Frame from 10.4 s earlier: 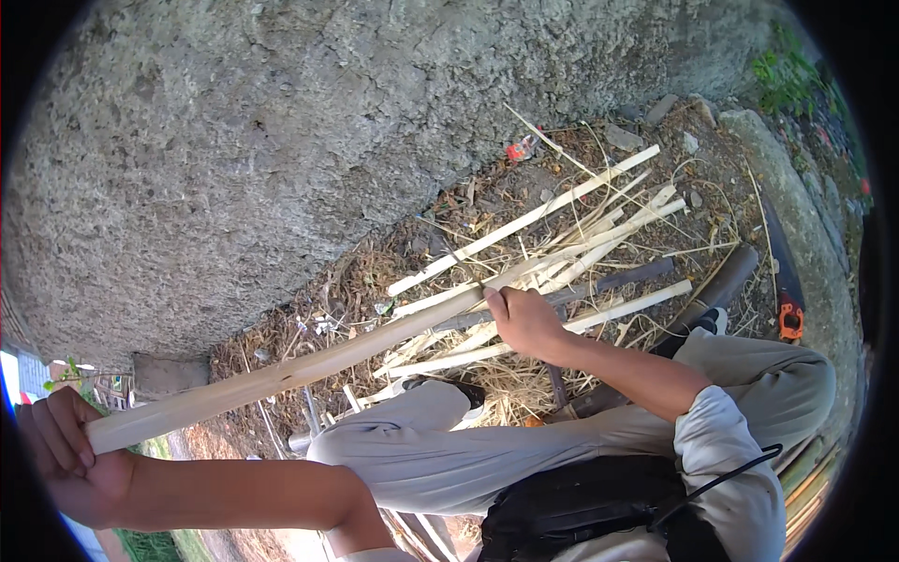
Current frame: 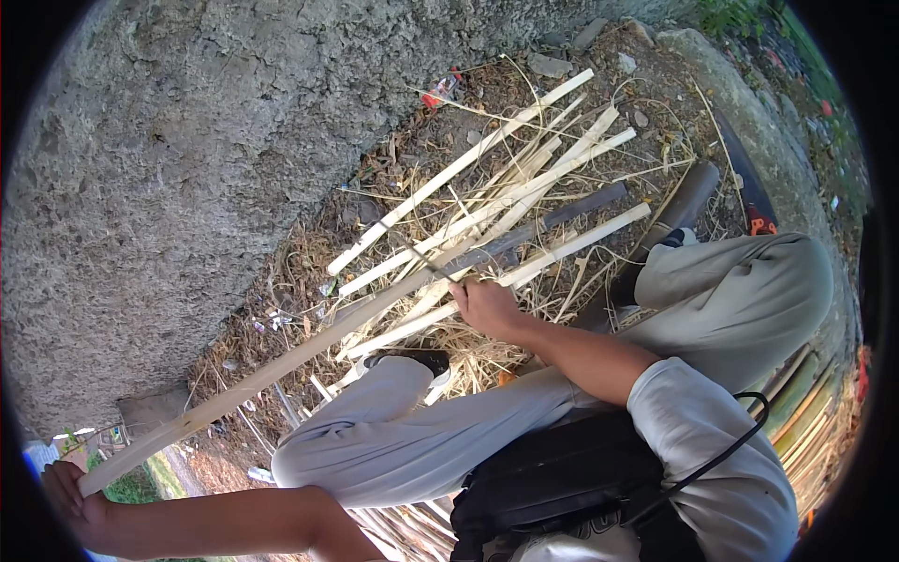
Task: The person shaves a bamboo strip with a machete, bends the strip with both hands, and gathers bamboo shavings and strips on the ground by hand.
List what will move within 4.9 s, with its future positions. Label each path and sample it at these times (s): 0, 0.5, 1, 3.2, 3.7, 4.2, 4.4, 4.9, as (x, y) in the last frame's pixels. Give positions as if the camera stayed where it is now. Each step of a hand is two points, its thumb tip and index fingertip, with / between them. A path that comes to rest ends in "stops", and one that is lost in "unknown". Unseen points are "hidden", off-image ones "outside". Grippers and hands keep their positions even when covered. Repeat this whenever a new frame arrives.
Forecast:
long pale bamboo strip: hidden hidden (294, 329) hidden hidden (300, 330) (298, 324) (291, 347)
dark-bladed machete: (430, 264) (380, 279) (376, 275) (340, 281) (372, 272) (445, 283) (439, 272) (452, 278)
right hand: (456, 284)/(472, 296) (434, 303)/(450, 309) (427, 306)/(441, 311) (422, 306)/(438, 319) (438, 295)/(456, 307) (455, 300)/(470, 306) (462, 287)/(482, 299) (460, 284)/(477, 305)

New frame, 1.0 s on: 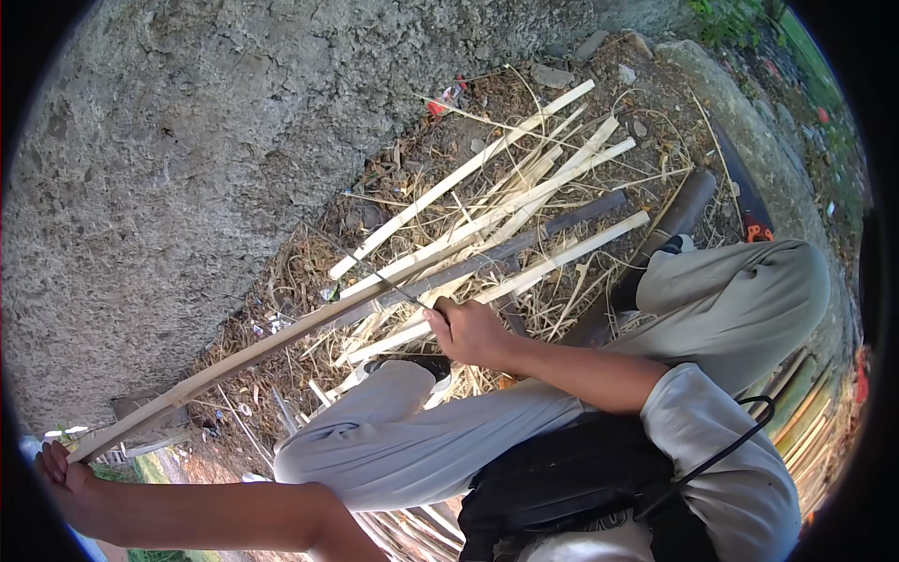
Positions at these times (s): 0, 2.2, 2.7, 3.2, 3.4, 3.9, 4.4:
long pale bamboo strip: (298, 330) hidden hidden (303, 332) (301, 326) (294, 349) hidden
dark-bladed machete: (382, 278) (346, 282) (378, 275) (449, 287) (443, 277) (457, 283) (462, 267)
right hand: (432, 309)/(446, 315) (428, 307)/(443, 322) (443, 298)/(460, 311) (459, 303)/(474, 311) (466, 291)/(486, 304) (465, 287)/(481, 310) (477, 281)/(494, 294)

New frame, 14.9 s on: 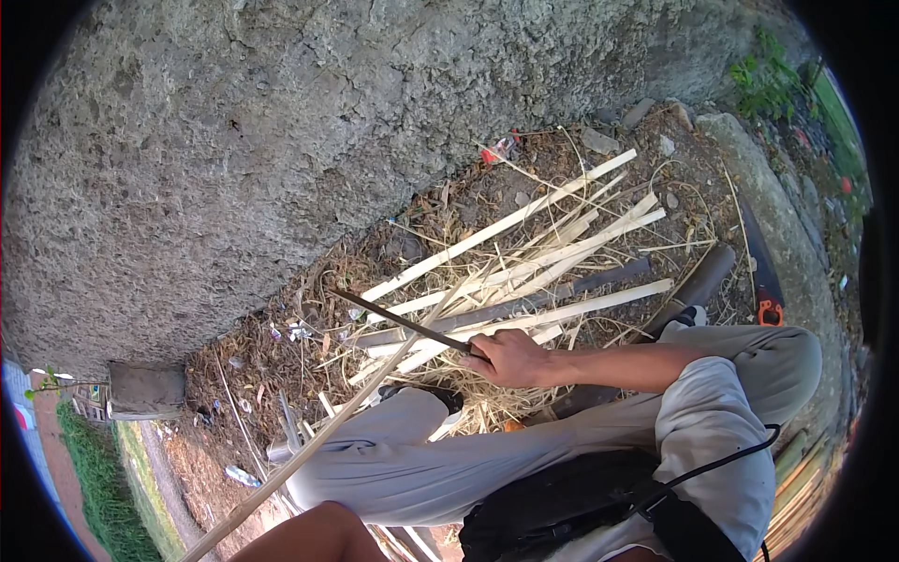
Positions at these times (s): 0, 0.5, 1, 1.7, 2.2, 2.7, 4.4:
long pale bamboo strip: hidden hidden hidden (298, 299) (234, 323) (253, 327) (250, 382)
dark-bladed machete: (414, 327) (488, 287) (531, 217) (595, 80) (523, 116) (242, 274) outside
right hand: (469, 354)/(485, 347) (493, 294)/(511, 301) (531, 220)/(558, 242) (571, 146)/(575, 156) (542, 171)/(548, 191) (342, 303)/(357, 287) outside/(309, 535)

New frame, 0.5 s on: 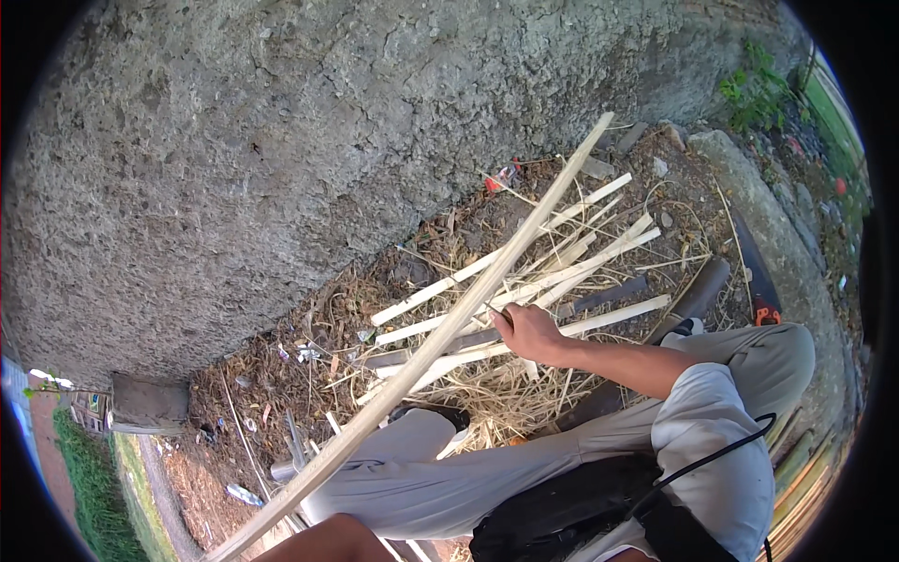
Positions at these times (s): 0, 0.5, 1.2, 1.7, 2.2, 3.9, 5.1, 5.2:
long pale bamboo strip: hidden hidden (310, 319) (252, 335) (272, 338) (271, 386) (277, 373) (283, 365)
dark-bladed machete: (490, 308) (529, 241) (582, 112) (519, 147) (270, 284) outside (193, 509) (217, 552)
right hand: (495, 313)/(512, 321) (530, 243)/(555, 264) (562, 172)/(567, 181) (537, 196)/(543, 215) (363, 311)/(374, 300) outside/(324, 529) (278, 529)/(316, 488) (300, 547)/(330, 500)

